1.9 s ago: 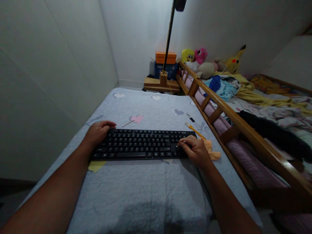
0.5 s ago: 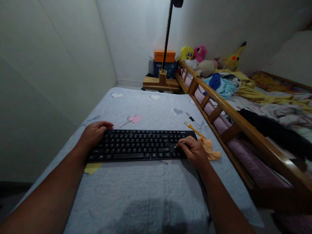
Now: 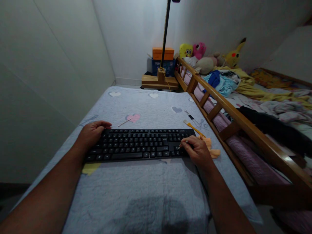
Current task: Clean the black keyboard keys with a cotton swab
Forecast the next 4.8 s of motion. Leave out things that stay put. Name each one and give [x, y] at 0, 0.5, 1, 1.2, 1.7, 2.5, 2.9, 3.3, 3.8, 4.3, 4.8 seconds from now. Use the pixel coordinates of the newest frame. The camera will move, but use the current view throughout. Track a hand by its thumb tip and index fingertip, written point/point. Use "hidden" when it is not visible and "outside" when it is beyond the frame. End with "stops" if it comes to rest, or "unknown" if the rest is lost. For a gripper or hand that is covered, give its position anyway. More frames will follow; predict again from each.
cotton swab: [182, 145] [182, 146] [178, 147] [178, 146] [178, 144] [182, 143] [184, 148] [183, 148] [184, 149] [188, 148] [189, 149]
right hand: [183, 143]/[180, 146] [182, 145]/[179, 148] [179, 145]/[176, 150] [179, 144]/[176, 148] [179, 143]/[175, 145] [184, 143]/[180, 145] [185, 148]/[181, 150] [185, 147]/[181, 149] [186, 146]/[182, 149] [190, 146]/[187, 150] [190, 147]/[187, 150]

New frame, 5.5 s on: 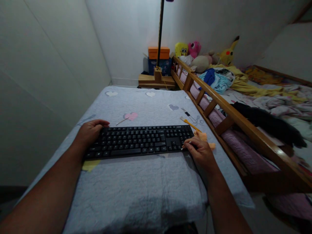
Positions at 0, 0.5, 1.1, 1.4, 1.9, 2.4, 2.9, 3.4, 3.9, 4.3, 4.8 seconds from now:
cotton swab: [185, 146] [182, 147] [181, 145] [182, 145] [180, 143] [179, 143] [177, 143] [180, 143] [176, 144] stops
right hand: [186, 144]/[184, 148] [183, 145]/[180, 148] [182, 143]/[178, 145] [182, 144]/[178, 147] [182, 142]/[178, 144] [179, 142]/[176, 144] [178, 142]/[175, 144] [181, 141]/[178, 144] [177, 143]/[173, 146] [177, 145]/[174, 149] [177, 143]/[174, 146]

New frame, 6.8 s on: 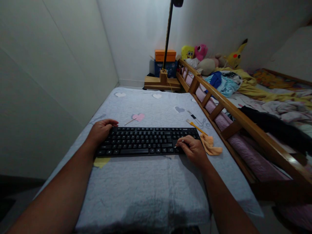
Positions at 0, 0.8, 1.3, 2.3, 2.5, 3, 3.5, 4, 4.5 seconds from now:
cotton swab: [179, 145] [178, 146] [178, 147] [182, 149] [183, 150] [180, 150] [183, 149] [182, 145] [183, 148]
right hand: [180, 142]/[177, 146] [179, 145]/[175, 148] [179, 146]/[175, 148] [183, 148]/[179, 152] [184, 148]/[181, 151] [181, 148]/[177, 152] [184, 147]/[180, 150] stops

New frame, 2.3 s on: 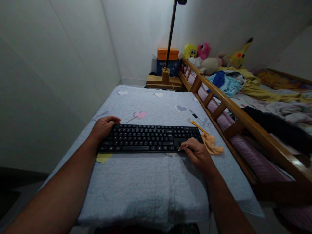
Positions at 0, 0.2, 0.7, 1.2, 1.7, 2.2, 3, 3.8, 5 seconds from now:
cotton swab: [183, 148] [184, 148] [181, 148] [184, 147] [184, 144] [184, 147] [185, 143] [183, 143] [187, 140]
right hand: [184, 147]/[180, 150] [185, 147]/[182, 149] [182, 147]/[178, 150] [185, 145]/[181, 149] [184, 143]/[180, 146] [184, 145]/[181, 149] [186, 141]/[183, 145] [184, 142]/[181, 145] [188, 139]/[185, 141]

